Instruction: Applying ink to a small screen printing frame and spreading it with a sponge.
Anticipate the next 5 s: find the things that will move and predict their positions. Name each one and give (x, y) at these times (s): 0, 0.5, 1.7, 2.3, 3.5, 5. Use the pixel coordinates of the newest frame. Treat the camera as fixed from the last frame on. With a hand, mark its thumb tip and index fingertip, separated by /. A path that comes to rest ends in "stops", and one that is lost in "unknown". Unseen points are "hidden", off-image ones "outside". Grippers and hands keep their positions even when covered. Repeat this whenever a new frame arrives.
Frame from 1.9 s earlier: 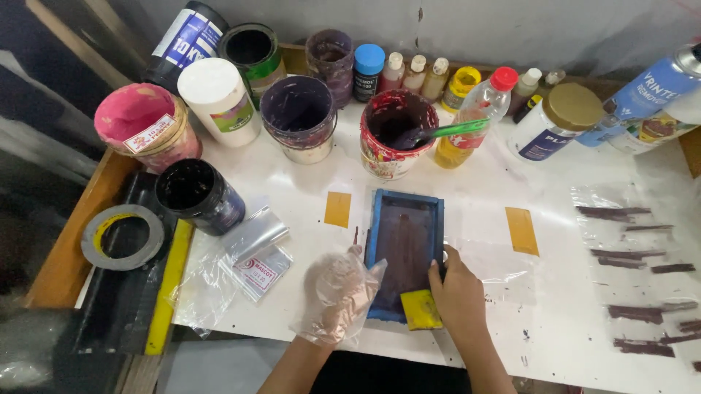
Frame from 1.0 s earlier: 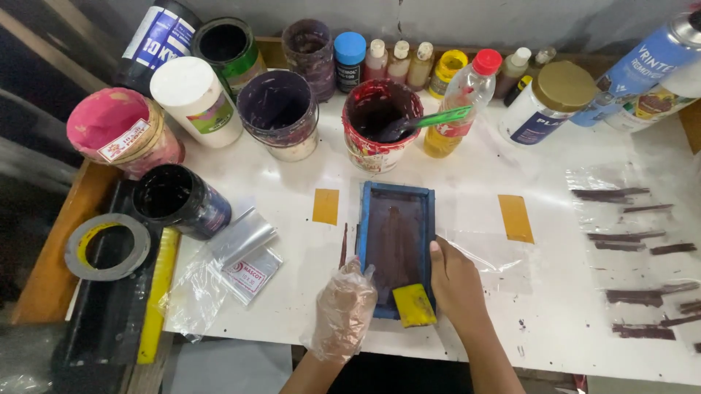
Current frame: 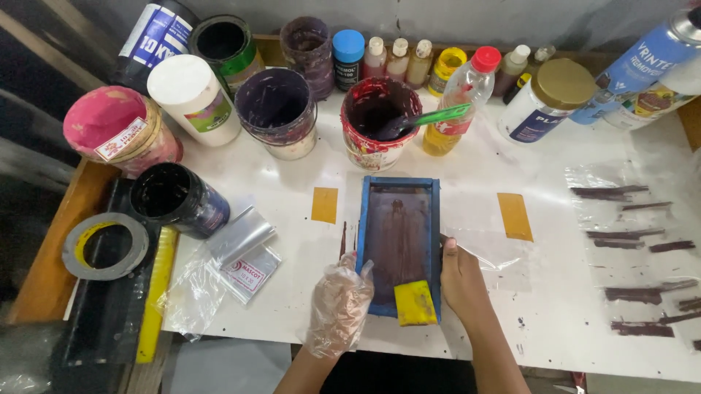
blue screen printing frame: (400, 247) (404, 247) (328, 243) (304, 249) (320, 250) (341, 256)
clear plastic sheet with ink stripes: (471, 243) (471, 243) (442, 248) (426, 249) (429, 253) (431, 252)
left hand: (369, 274)/(355, 258) (369, 270)/(354, 259) (297, 276)/(280, 271) (274, 283)/(252, 282) (294, 279)/(270, 278) (312, 289)/(287, 278)
right hand: (442, 239)/(424, 255) (478, 237)/(450, 229) (392, 286)/(399, 261) (376, 276)/(369, 259) (526, 293)/(551, 274) (467, 299)/(472, 275)

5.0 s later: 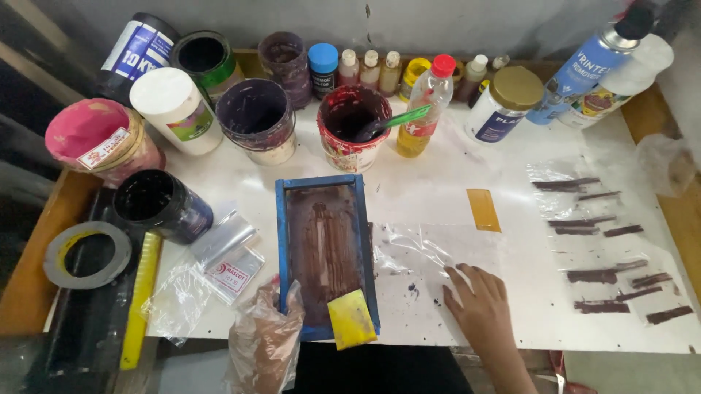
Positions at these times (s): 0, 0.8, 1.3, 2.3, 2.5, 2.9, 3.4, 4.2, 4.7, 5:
blue screen printing frame: (326, 255) (345, 256) (344, 255) (343, 253) (342, 254) (341, 254) (340, 255) (343, 256) stops
clear plastic sheet with ink stripes: (412, 248) (415, 251) (416, 251) (416, 248) (416, 248) (414, 248) (413, 246) (414, 247) (413, 245) (392, 230)
left hand: (299, 286)/(276, 279) (315, 281)/(295, 274) (315, 279)/(294, 273) (315, 276)/(293, 272) (313, 278)/(291, 272) (313, 278)/(290, 275) (315, 278)/(290, 275) stops
right hand: (447, 291)/(450, 268) (422, 288)/(424, 276) (503, 278)/(512, 264) (503, 259)/(509, 257) (500, 240)/(503, 229) (498, 236)/(493, 233) (504, 237)/(499, 226) (503, 270)/(501, 264) (508, 267)/(505, 263) (495, 271)/(496, 253)

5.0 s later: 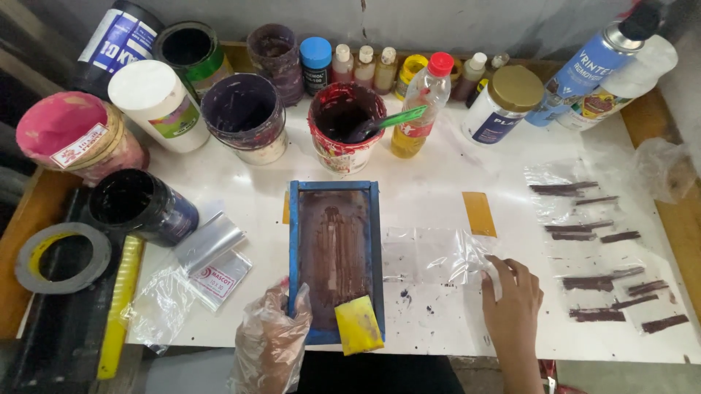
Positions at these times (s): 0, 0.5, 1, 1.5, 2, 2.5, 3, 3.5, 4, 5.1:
blue screen printing frame: (336, 262) (300, 254) (402, 264) (424, 260) stops
clear plastic sheet with ink stripes: (405, 255) (405, 255) (405, 255) (405, 255) (405, 255) (405, 255) (374, 252) stops
left hand: (305, 288)/(282, 279) (275, 286)/(254, 281) (371, 280)/(355, 271) (399, 279)/(379, 266) (401, 279)/(383, 267) (405, 280)/(378, 269) (427, 325)/(390, 260) (380, 290)/(382, 266) (407, 302)/(388, 277) (390, 298)/(391, 267)
right hand: (488, 277)/(490, 259) (471, 293)/(475, 273) (450, 299)/(452, 276) (459, 290)/(469, 266) (459, 290)/(466, 264) (456, 289)/(461, 263) (475, 289)/(490, 261) (494, 278)/(495, 262) (445, 336)/(452, 295) (460, 292)/(464, 269)

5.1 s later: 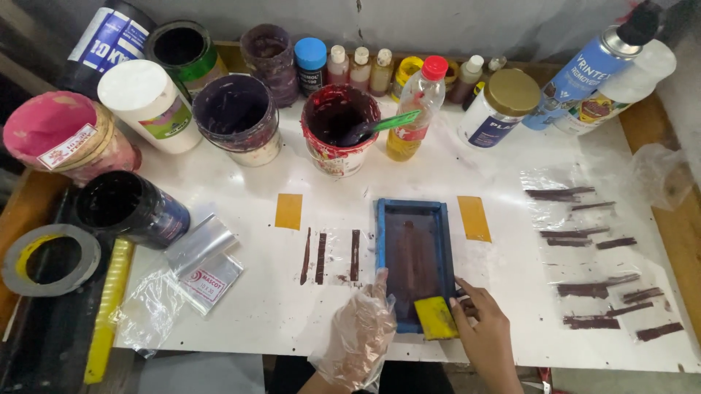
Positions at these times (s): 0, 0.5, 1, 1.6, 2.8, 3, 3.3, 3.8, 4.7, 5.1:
yellow sponge squeegee: (436, 317) (436, 317) (436, 317) (433, 316) (412, 226) (411, 228) (417, 229) (416, 238) (417, 284) (417, 268)
left hand: (382, 304)/(384, 274) (385, 304)/(386, 267) (435, 338)/(387, 268) (415, 316)/(386, 263) (411, 314)/(388, 265) (412, 313)/(387, 265) (413, 314)/(388, 264) (424, 322)/(386, 266) stops
right hand: (452, 301)/(457, 277) (454, 304)/(457, 273) (472, 311)/(459, 282) (445, 343)/(438, 319) (430, 232)/(420, 224) (431, 233)/(419, 227) (436, 233)/(427, 226) (433, 247)/(421, 239) (433, 318)/(418, 292) (438, 282)/(430, 267)

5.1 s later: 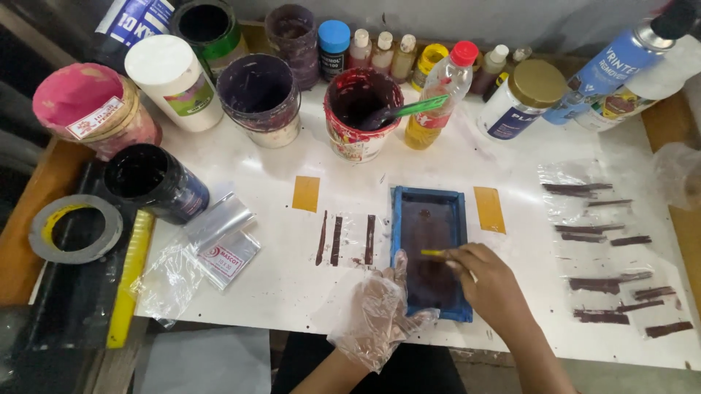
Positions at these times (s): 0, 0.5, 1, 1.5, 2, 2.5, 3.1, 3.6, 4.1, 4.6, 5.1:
yellow sponge squeegee: (435, 253) (430, 218) (434, 238) (433, 268) (429, 237) (426, 256) (429, 280) (439, 221) (432, 226) (432, 240) (435, 266)
right hand: (454, 268)/(446, 253) (441, 226)/(436, 220) (443, 254)/(436, 241) (446, 301)/(433, 280) (445, 253)/(440, 237) (440, 272)/(429, 259) (447, 306)/(433, 283) (452, 231)/(451, 219) (444, 230)/(438, 225) (442, 253)/(438, 243) (449, 303)/(436, 277)

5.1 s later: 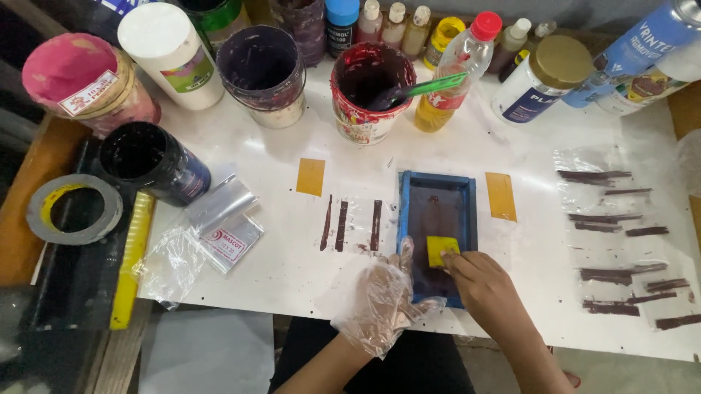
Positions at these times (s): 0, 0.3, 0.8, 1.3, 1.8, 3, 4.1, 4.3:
yellow sponge squeegee: (442, 252) (443, 269) (446, 229) (445, 255) (444, 254) (449, 223) (441, 257) (442, 271)
right hand: (456, 289)/(443, 263) (460, 299)/(444, 278) (460, 242)/(461, 230) (464, 289)/(445, 264) (468, 270)/(455, 258) (468, 239)/(462, 230) (462, 287)/(446, 262) (468, 296)/(448, 274)

